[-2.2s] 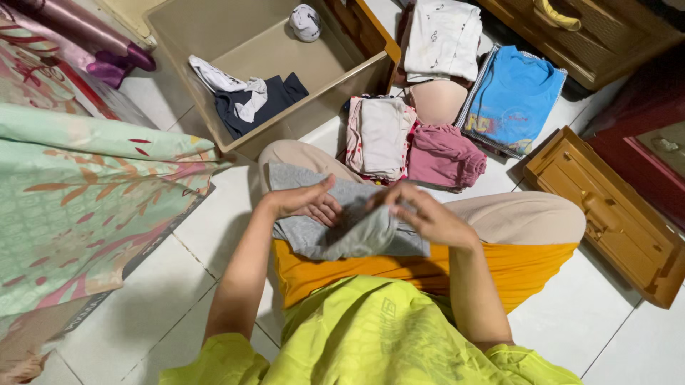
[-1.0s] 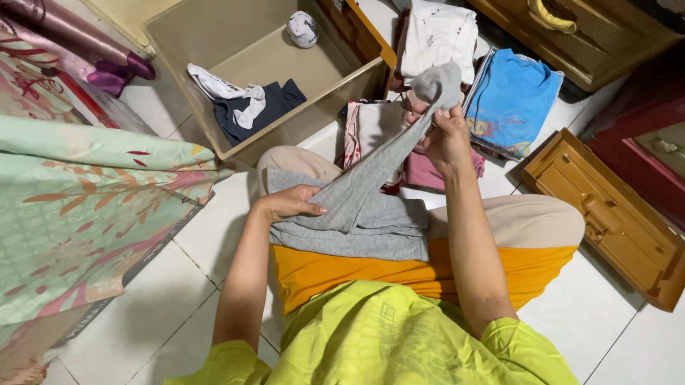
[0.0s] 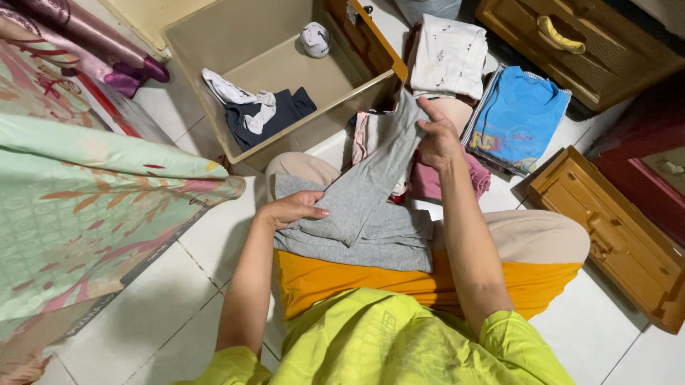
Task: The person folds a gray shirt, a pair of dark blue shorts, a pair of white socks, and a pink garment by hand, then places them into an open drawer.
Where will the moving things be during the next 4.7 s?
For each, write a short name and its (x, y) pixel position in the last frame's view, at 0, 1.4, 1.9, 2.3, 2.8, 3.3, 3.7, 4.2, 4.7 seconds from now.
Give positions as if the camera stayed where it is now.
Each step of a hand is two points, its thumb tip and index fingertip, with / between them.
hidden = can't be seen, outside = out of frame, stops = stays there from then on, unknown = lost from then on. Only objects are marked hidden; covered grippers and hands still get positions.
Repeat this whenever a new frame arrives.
gray shirt: (362, 210) (347, 192) (340, 217) (352, 231) (356, 228) (354, 226) (356, 225) (362, 227) (367, 221)
left hand: (327, 214)/(339, 202) (304, 189)/(295, 180) (283, 163)/(302, 169) (327, 187)/(337, 218) (342, 198)/(342, 205) (323, 210)/(319, 193) (337, 213)/(337, 206) (356, 218)/(361, 213) (358, 225)/(362, 197)
right hand: (421, 125)/(419, 101) (453, 70)/(416, 54) (350, 264)/(316, 270) (336, 285)/(304, 279) (420, 229)/(422, 210) (419, 241)/(418, 235) (409, 230)/(413, 218) (405, 227)/(432, 234) (430, 215)/(424, 204)

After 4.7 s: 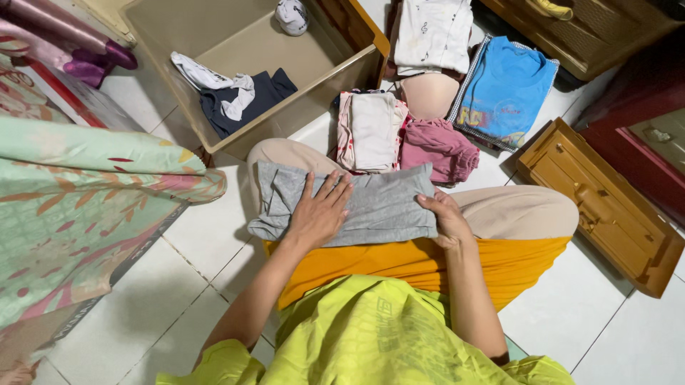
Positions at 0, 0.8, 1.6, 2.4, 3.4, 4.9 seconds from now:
gray shirt: (355, 207) (352, 207) (333, 199) (347, 177) (422, 146) (520, 75)
left hand: (347, 212)/(349, 183) (335, 175)/(340, 176) (313, 178)/(302, 180) (320, 176)/(349, 176) (387, 150)/(408, 138) (508, 92)/(519, 67)
right hand: (420, 199)/(414, 187) (363, 199)/(376, 164) (338, 201)/(362, 173) (367, 222)/(358, 190) (480, 133)/(461, 135) (508, 96)/(523, 70)

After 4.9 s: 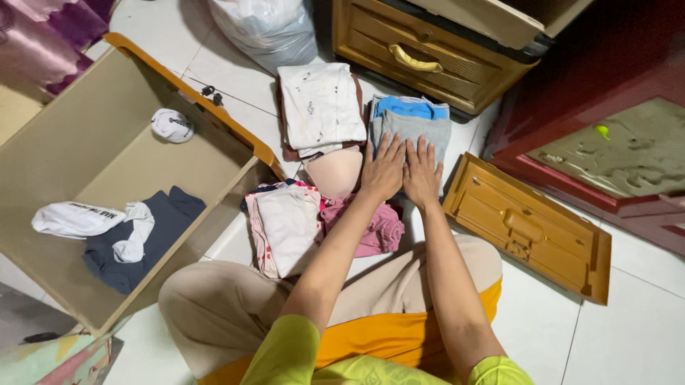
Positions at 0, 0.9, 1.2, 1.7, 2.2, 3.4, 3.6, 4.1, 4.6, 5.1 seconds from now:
gray shirt: (412, 137) (411, 154) stops
dark blue shorts: (153, 238) (153, 238) (153, 238) (157, 223) (100, 268) (167, 347) stops
white sock: (136, 232) (136, 232) (136, 232) (135, 217) (178, 247) (286, 302) (295, 291) (293, 297) (286, 301) (312, 299)
left hand: (403, 165)/(404, 140) (277, 193)/(280, 180) (110, 225)/(101, 216) (143, 256)/(136, 250) (156, 309)/(153, 308) (234, 325)/(225, 315) (226, 325)/(219, 307) (241, 323)/(238, 312) (235, 316)/(246, 308) (256, 323)/(248, 327)
right hand: (405, 165)/(410, 141) (320, 196)/(315, 180) (204, 245)/(181, 227) (185, 247)/(157, 229) (208, 242)/(196, 230) (361, 269)/(352, 268) (366, 259)/(360, 267) (367, 269)/(350, 269) (318, 289)/(316, 289) (356, 270)/(340, 269)

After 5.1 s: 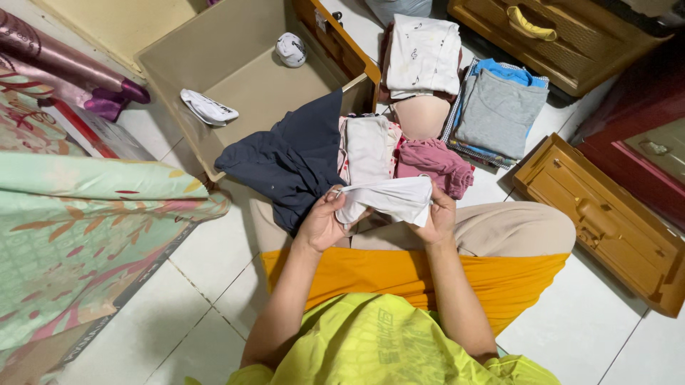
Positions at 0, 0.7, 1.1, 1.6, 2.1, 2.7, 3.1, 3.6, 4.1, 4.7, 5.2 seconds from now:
white sock: (385, 200) (372, 194) (358, 191) (356, 191) (356, 191) (374, 213) (370, 228) (366, 213) (365, 215) (365, 225) (365, 234)
left hand: (342, 194)/(334, 196) (340, 184)/(353, 171) (347, 187)/(359, 175) (357, 188)/(361, 179) (336, 180)/(351, 174) (382, 212)/(371, 175) (375, 214)/(374, 185) (373, 211)/(367, 187) (372, 210)/(368, 188) (382, 222)/(382, 196) (373, 224)/(378, 190)
right hand: (433, 183)/(419, 177) (411, 194)/(397, 184) (394, 190)/(397, 183) (381, 198)/(385, 198) (397, 193)/(393, 197) (401, 195)/(396, 194) (400, 194)/(396, 197) (389, 202)/(386, 201) (384, 213)/(382, 213) (387, 211)/(385, 214) (411, 184)/(408, 186)

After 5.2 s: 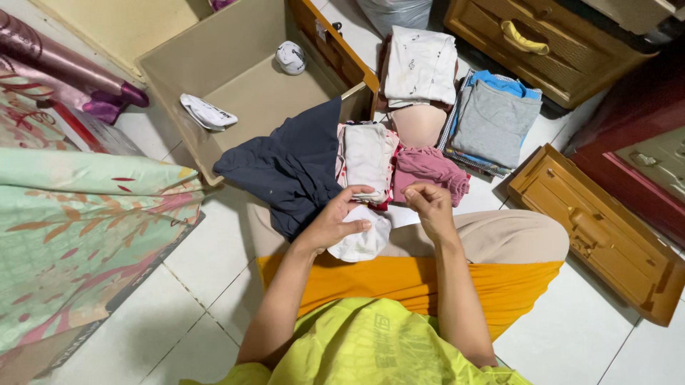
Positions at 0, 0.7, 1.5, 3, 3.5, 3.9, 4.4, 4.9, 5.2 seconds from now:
white sock: (361, 237) (365, 224) (380, 199) (359, 219) (376, 224) (393, 240) (388, 228) (389, 217) (390, 214)
left hand: (370, 228)/(374, 194) (365, 233)/(374, 181) (348, 196)/(352, 176) (349, 188)/(351, 172) (346, 187)/(352, 177) (384, 222)/(395, 223) (366, 223)/(377, 218) (378, 227)/(386, 216) (380, 224)/(390, 211)
right hand: (407, 189)/(404, 191) (389, 206)/(375, 204) (411, 192)/(411, 184) (383, 220)/(377, 223) (403, 223)/(398, 222) (407, 222)/(401, 221) (407, 224)/(410, 212) (412, 213)/(415, 186) (414, 205)/(419, 180)

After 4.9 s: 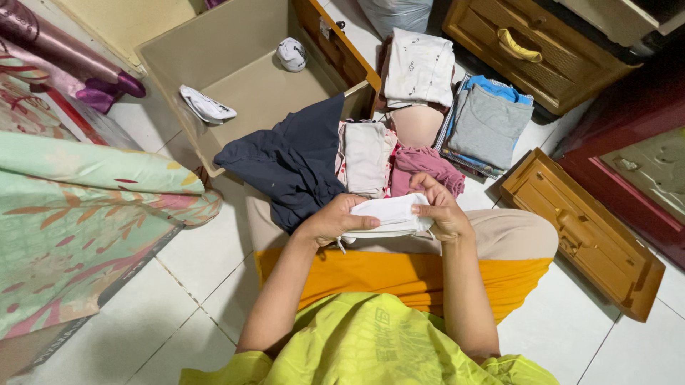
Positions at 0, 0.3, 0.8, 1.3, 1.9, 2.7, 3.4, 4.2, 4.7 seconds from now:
white sock: (387, 216) (388, 213) (383, 217) (370, 211) (382, 198) (375, 213) (380, 208) (385, 196) (380, 189)
left hand: (377, 225)/(384, 214) (378, 223)/(388, 209) (372, 220)/(379, 222) (376, 205)/(367, 181) (377, 208)/(380, 173) (378, 219)/(385, 175) (379, 224)/(390, 172) (386, 205)/(372, 172) (373, 194)/(373, 177)
right hand: (411, 212)/(413, 185) (413, 204)/(418, 180) (399, 209)/(396, 177) (404, 187)/(406, 178) (407, 198)/(407, 172) (398, 210)/(381, 193) (399, 192)/(393, 182) (403, 189)/(401, 170) (392, 201)/(393, 178)

